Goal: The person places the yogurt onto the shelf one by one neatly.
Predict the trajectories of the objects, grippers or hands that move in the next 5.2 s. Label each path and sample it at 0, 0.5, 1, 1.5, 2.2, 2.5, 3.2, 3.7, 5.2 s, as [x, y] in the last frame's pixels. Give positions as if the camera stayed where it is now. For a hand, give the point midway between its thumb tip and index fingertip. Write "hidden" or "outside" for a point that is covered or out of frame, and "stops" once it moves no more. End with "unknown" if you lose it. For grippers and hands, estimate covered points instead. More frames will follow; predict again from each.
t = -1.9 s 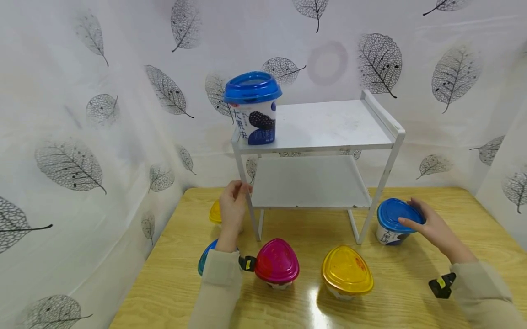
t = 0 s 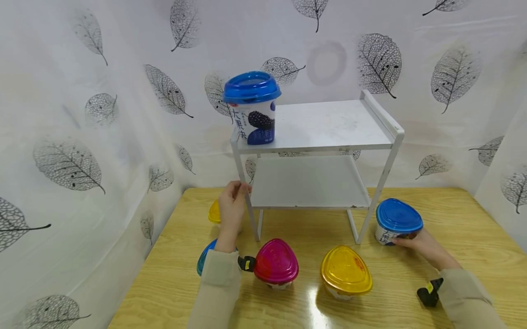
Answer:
blue-lidded blackberry yogurt cup: [396, 222] [396, 222] [398, 221] [404, 210] [418, 192] [426, 181] [454, 151] [460, 128] [362, 105]
right hand: [397, 227] [396, 226] [398, 225] [402, 212] [413, 196] [421, 186] [445, 154] [446, 132] [355, 108]

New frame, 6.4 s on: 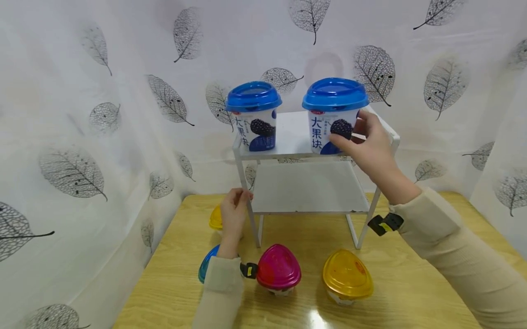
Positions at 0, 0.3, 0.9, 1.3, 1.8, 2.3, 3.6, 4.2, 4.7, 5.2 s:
blue-lidded blackberry yogurt cup: [333, 116] [333, 116] [322, 113] [316, 113] stops
right hand: [340, 122] [345, 125] [333, 123] [327, 123] [324, 122] [326, 122] [389, 164] [383, 182] [372, 216] [346, 251]

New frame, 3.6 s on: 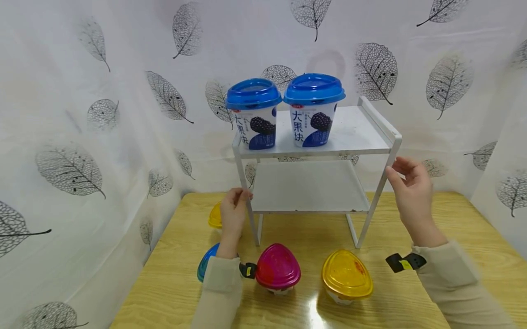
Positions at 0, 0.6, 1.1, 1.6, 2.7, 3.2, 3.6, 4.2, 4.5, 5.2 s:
right hand: [391, 164] [384, 182] [372, 216] [346, 251] [340, 264] [342, 266] [344, 268] [347, 258] [346, 261] [345, 264]

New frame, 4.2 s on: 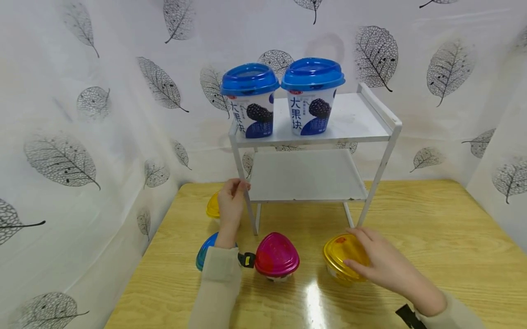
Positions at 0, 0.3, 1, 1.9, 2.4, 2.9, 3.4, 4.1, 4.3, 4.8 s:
yellow-lidded mango yogurt cup: [346, 259] [345, 259] [347, 258] [348, 257] [349, 256] [350, 256] [350, 257] [347, 254] [352, 242] [374, 206]
right hand: [345, 247] [343, 249] [342, 252] [341, 253] [349, 249] [357, 257] [351, 265] [346, 261] [349, 251] [366, 216]

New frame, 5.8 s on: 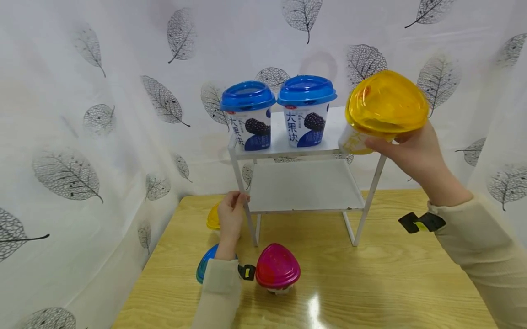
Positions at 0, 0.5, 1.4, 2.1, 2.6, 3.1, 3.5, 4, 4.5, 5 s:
yellow-lidded mango yogurt cup: [382, 113] [373, 111] [368, 109] stops
left hand: [245, 194] [244, 194] [245, 194] [244, 195] [244, 195] [245, 195] [245, 203] [270, 247] [279, 261] [285, 259]
right hand: [372, 123] [369, 113] [368, 104] [386, 120] [374, 157] stops

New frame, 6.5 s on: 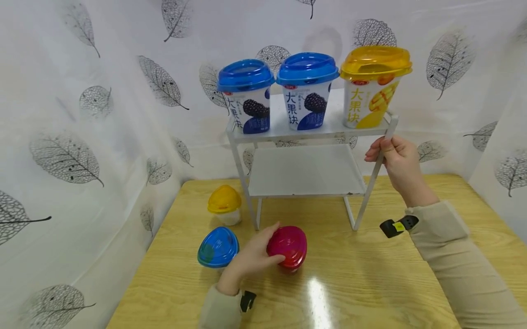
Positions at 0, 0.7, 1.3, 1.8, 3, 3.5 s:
pink-lidded yogurt cup: [287, 249] [293, 248] [294, 249] [295, 250] [301, 246] [304, 219]
left hand: [283, 240] [291, 237] [289, 240] [287, 250] [301, 251] [301, 220]

